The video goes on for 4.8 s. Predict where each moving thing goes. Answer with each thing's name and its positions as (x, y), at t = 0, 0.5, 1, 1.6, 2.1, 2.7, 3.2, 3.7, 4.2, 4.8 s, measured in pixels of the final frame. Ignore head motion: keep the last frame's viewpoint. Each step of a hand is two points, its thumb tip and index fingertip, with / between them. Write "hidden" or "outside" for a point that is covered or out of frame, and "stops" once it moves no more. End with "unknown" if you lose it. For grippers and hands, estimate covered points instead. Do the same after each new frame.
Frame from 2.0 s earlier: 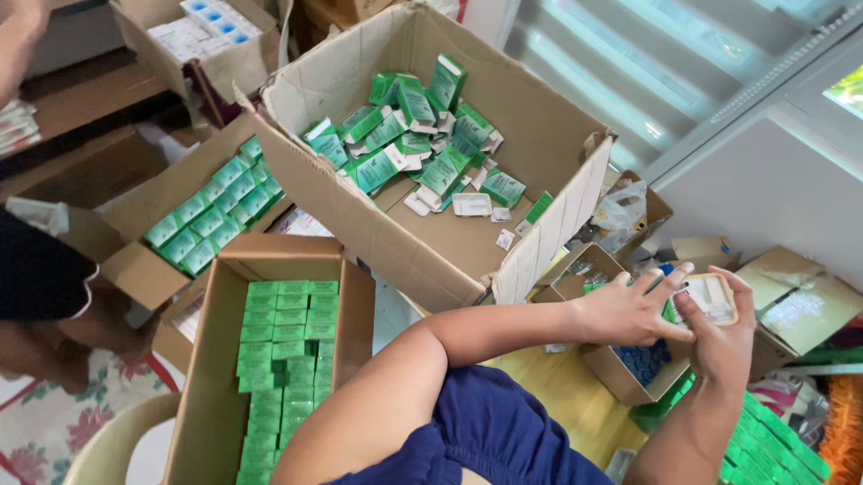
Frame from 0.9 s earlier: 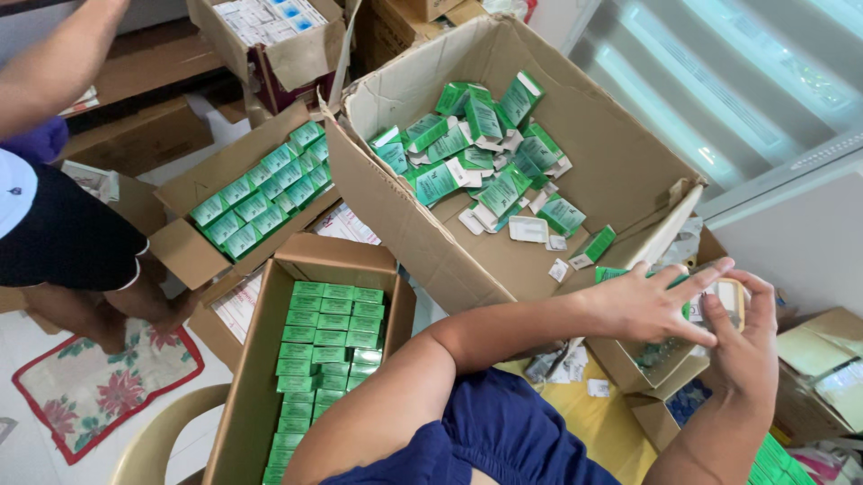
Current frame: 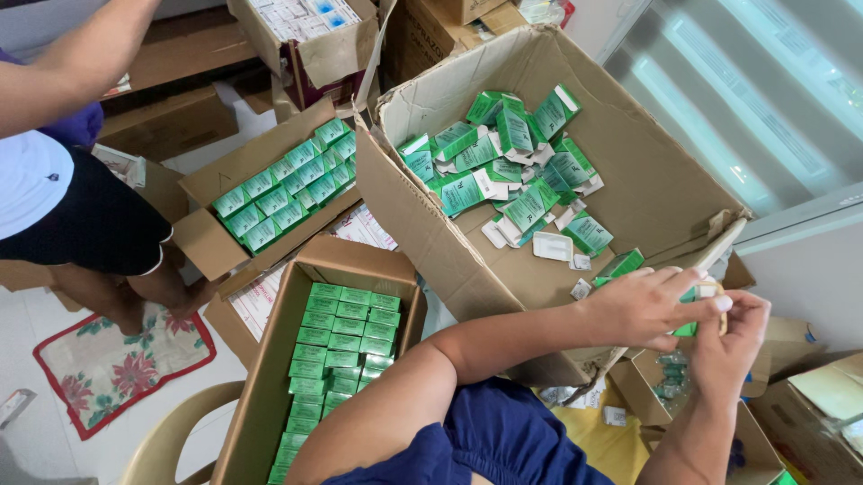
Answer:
green medicine carton: (686, 313) (694, 310) (706, 331) (775, 386) outside outside outside outside outside outside
left hand: (681, 339)/(728, 302) (691, 334)/(709, 274) (707, 355)/(731, 297) (747, 400)/(806, 403) outside outside/(721, 456) outside outside outside/(718, 456) outside
right hand: (712, 299)/(718, 293) (742, 309)/(754, 291) (750, 323)/(741, 287) (828, 381)/(786, 323) (853, 456)/(806, 399) outside/(761, 459) outside outside outside outside

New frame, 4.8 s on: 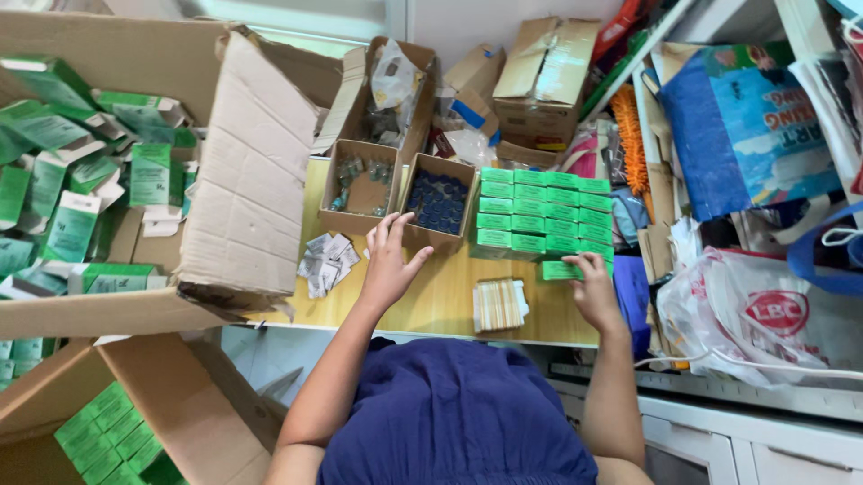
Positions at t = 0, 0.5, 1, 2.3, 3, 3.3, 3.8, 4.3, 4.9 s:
green medicine carton: (564, 269) (531, 250) (546, 273) stops
small folded white leaflet: hidden hidden hidden (274, 189) (185, 147) (188, 149) (187, 142) (250, 144) (367, 190)
left hand: (430, 252)/(409, 215) (424, 252)/(406, 220) (340, 275)/(321, 252) (277, 191)/(276, 172) (188, 160)/(165, 127) (188, 170)/(165, 140) (170, 135)/(155, 110) (127, 103)/(121, 94) (205, 193)/(197, 178)
right hand: (574, 284)/(565, 260) (528, 272)/(535, 241) (354, 273)/(331, 250) (303, 183)/(285, 156) (213, 142)/(204, 126) (211, 130)/(204, 120) (197, 151)/(188, 113) (247, 147)/(236, 122) (366, 184)/(369, 167)

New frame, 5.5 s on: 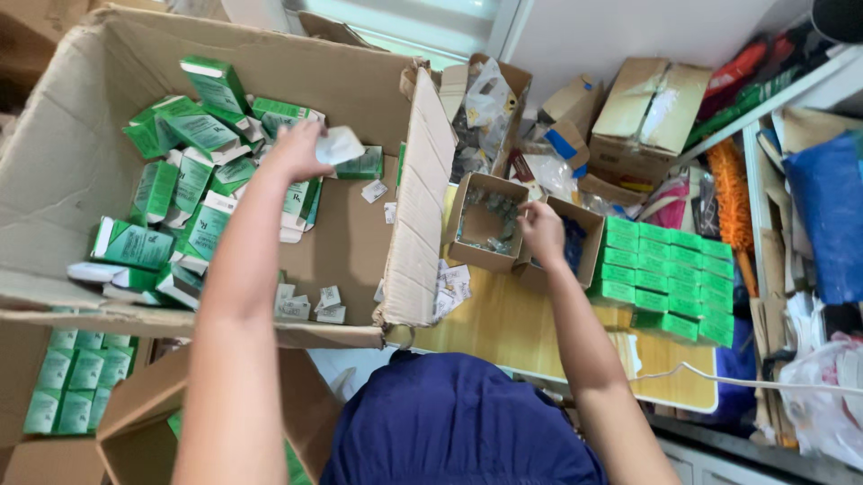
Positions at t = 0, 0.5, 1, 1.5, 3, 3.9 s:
white plastic tray: (338, 145) (440, 228) (500, 268) (547, 268) (487, 304) (540, 293)
small folded white leaflet: (534, 197) (554, 190) (579, 182) hidden hidden hidden
small glass ampoule: hidden hidden (522, 191) (560, 287) (498, 310) (533, 307)
left hand: (332, 173)/(326, 133) (422, 269)/(392, 197) (487, 298)/(461, 229) (526, 269)/(523, 228) (467, 293)/(476, 277) (510, 269)/(544, 267)
right hand: (518, 215)/(521, 208) (494, 192)/(491, 190) (551, 186)/(550, 180) (592, 260)/(591, 255) (532, 243)/(538, 231) (538, 289)/(554, 280)

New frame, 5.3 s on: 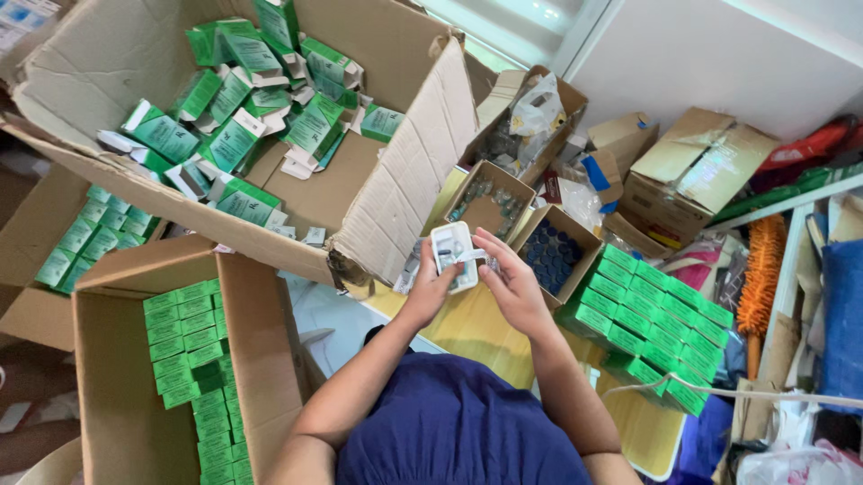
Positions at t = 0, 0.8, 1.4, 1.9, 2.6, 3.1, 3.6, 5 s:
green medicine carton: (313, 125) (313, 125) (313, 125) (337, 118) (523, 132) (678, 293) (604, 296) (598, 412)
white plastic tray: (454, 257) (465, 252) (526, 189) (632, 113) (606, 285) (624, 312) (593, 336) (631, 345)
small folded white leaflet: (479, 255) (467, 236) hidden hidden hidden hidden hidden hidden
small glass ampoule: (446, 265) (458, 270) (514, 195) (616, 118) (595, 299) hidden hidden hidden
blue-capped glass vial: (458, 264) (473, 269) (523, 207) (629, 130) (613, 305) (604, 329) (595, 352) hidden
left hand: (461, 266)/(448, 236) (455, 240)/(447, 220) (368, 123)/(347, 117) (349, 146)/(333, 132) (443, 125)/(472, 111) (565, 242)/(551, 193) (575, 268)/(545, 219) (567, 346)/(564, 285)
right hand: (481, 270)/(474, 239) (461, 236)/(458, 216) (540, 176)/(530, 168) (641, 99)/(638, 93) (617, 273)/(603, 253) (641, 303)/(629, 272) (587, 330)/(582, 301) (638, 364)/(625, 330)

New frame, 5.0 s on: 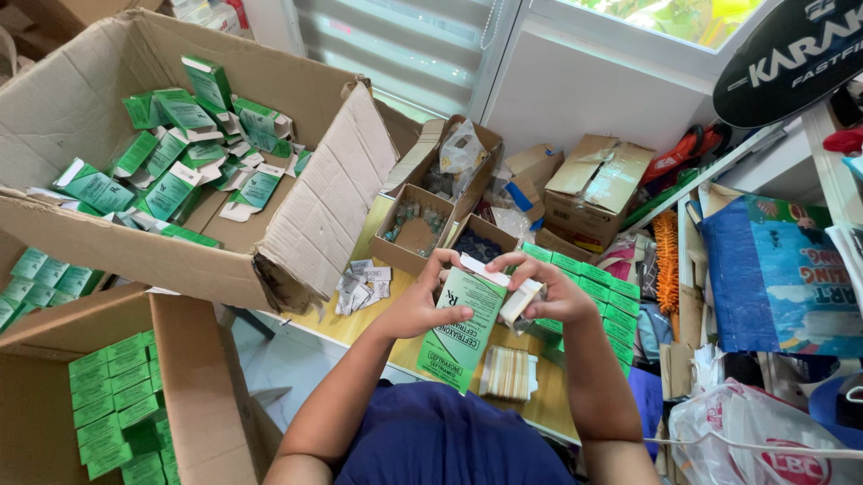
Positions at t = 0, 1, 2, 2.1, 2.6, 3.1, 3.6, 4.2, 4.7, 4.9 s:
green medicine carton: (461, 327) (463, 312) (437, 248) (434, 250) (444, 275) (454, 278) (463, 280) (486, 280) (578, 308) (622, 361)
white plastic tray: (520, 300) (520, 297) (478, 289) (497, 275) (473, 250) (465, 267) hidden hidden hidden hidden
small folded white leaflet: hidden hidden (483, 271) (504, 257) (490, 248) hidden hidden hidden hidden hidden
small glass ampoule: hidden hidden (467, 303) (485, 287) (457, 244) hidden hidden hidden hidden hidden
blue-capped glass vial: hidden hidden (484, 307) (498, 293) (460, 262) hidden hidden hidden hidden hidden
left hand: (470, 314)/(460, 261) (460, 285)/(452, 256) (451, 272)/(423, 228) (451, 277)/(438, 247) (439, 290)/(465, 283) (450, 296)/(474, 288) (474, 305)/(456, 252) (494, 305)/(505, 297) (558, 350)/(578, 300) (547, 345)/(560, 300)
right hand: (528, 315)/(515, 289) (521, 290)/(506, 264) (480, 269)/(478, 256) (499, 256)/(496, 245) (485, 241)/(499, 240) (468, 263)/(470, 241) (483, 269)/(485, 255) (505, 283)/(509, 271) (590, 325)/(609, 301) (633, 375)/(641, 343)

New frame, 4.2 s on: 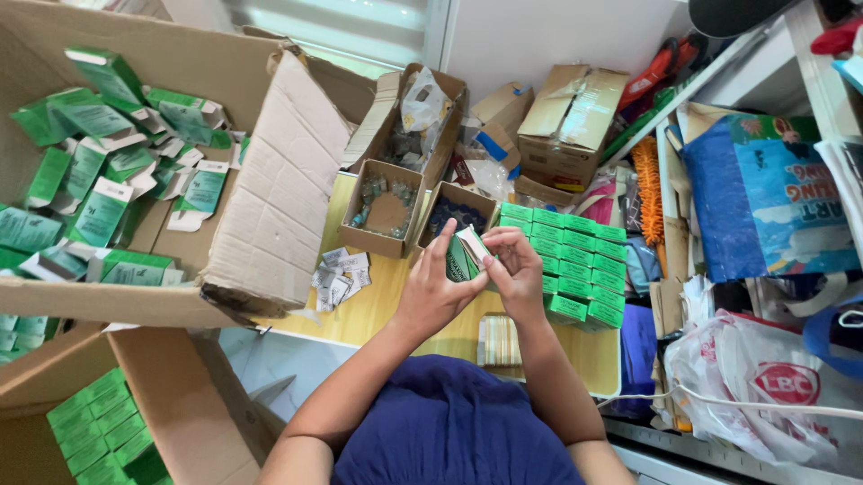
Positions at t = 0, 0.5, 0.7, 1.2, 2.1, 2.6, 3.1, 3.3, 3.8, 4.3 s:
green medicine carton: (465, 256) (566, 266) (615, 310) (619, 318) (617, 316) (604, 324) stops
stack of nested cream trays: (499, 341) (499, 341) (499, 341) (499, 341) (499, 341) (465, 329) (408, 312) (404, 323) (394, 317) (393, 334)
left hand: (477, 283)/(487, 275) (549, 315)/(564, 265) (538, 309)/(545, 262) (511, 318)/(507, 304) (529, 304)/(507, 301) (458, 312)/(456, 311) (406, 288)/(386, 274) (399, 299)/(392, 291) (388, 298)/(380, 291) (396, 314)/(386, 301)
right hand: (485, 257)/(487, 244) (580, 283)/(596, 256) (628, 324)/(633, 291) (550, 321)/(542, 294) (602, 308)/(632, 307) (468, 331)/(489, 322) (409, 306)/(415, 281) (402, 309)/(401, 290) (396, 305)/(394, 284) (403, 330)/(396, 301)

